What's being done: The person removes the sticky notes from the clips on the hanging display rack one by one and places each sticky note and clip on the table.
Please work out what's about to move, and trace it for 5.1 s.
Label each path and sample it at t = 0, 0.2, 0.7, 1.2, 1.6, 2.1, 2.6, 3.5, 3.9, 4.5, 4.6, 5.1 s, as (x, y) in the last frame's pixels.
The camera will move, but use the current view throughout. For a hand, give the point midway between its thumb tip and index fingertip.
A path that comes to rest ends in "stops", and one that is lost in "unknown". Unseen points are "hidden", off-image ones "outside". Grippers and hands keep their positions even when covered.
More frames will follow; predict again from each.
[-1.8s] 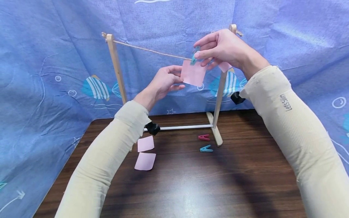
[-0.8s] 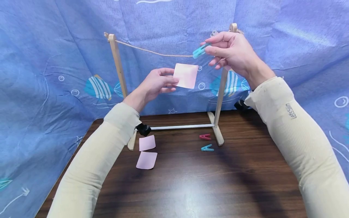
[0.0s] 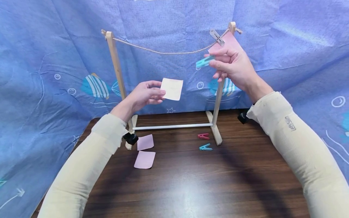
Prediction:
pink sticky note: (172, 89) (167, 94) (162, 112) (162, 121) (164, 127) (164, 133) (164, 135) (164, 136) (167, 138) stops
light blue clothespin: (204, 62) (201, 75) (197, 102) (192, 118) (190, 128) (189, 134) stops
left hand: (164, 88) (160, 95) (155, 113) (157, 126) (159, 131) (158, 135) (157, 137) (155, 136) (153, 136) (154, 134) (154, 134) (160, 127)
right hand: (211, 58) (207, 72) (203, 101) (196, 119) (194, 128) (192, 134) (190, 136) (190, 136) (191, 135) (193, 132) (193, 132) (199, 124)

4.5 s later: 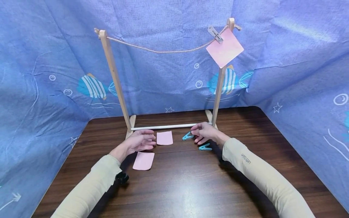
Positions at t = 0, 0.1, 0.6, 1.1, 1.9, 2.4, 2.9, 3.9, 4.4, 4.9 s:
pink sticky note: (225, 48) (225, 48) (225, 48) (225, 48) (225, 48) (225, 48) (225, 48) (215, 48) (215, 51) (215, 52)
left hand: (152, 135) (152, 135) (158, 127) (166, 111) (178, 85) (184, 69) (196, 61) (211, 54) (209, 56) (209, 57)
right hand: (192, 132) (192, 132) (198, 124) (203, 101) (219, 41) (231, 28) (234, 28) (231, 30) (224, 22) (216, 24)

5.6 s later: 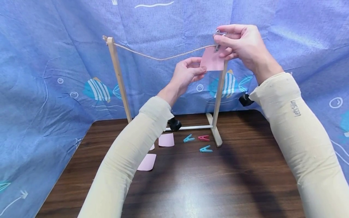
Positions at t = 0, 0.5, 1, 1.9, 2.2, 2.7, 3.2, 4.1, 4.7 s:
pink sticky note: (213, 59) (217, 60) (215, 60) (215, 58) (215, 58) (215, 58) (215, 60) (208, 71) (197, 84)
gray clothespin: (218, 41) (224, 42) (225, 42) (227, 42) (228, 43) (228, 42) (229, 39) (238, 45) (225, 72)
left hand: (206, 63) (210, 66) (208, 65) (209, 63) (208, 62) (208, 63) (205, 65) (198, 77) (187, 87)
right hand: (217, 33) (223, 36) (225, 41) (230, 43) (231, 43) (232, 40) (235, 36) (246, 42) (233, 71)

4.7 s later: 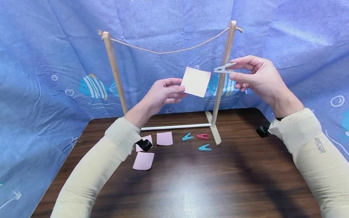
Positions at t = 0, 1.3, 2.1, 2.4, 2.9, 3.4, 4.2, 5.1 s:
pink sticky note: (196, 82) (176, 120) (163, 147) (165, 152) (165, 155) stops
gray clothespin: (224, 69) (204, 122) (193, 143) (190, 150) (190, 151) (191, 146) (191, 149) (191, 149)
left hand: (185, 85) (166, 118) (156, 141) (158, 146) (158, 150) (156, 148) (156, 147) (147, 152)
right hand: (233, 68) (208, 121) (196, 143) (192, 151) (192, 152) (193, 147) (193, 147) (196, 144)

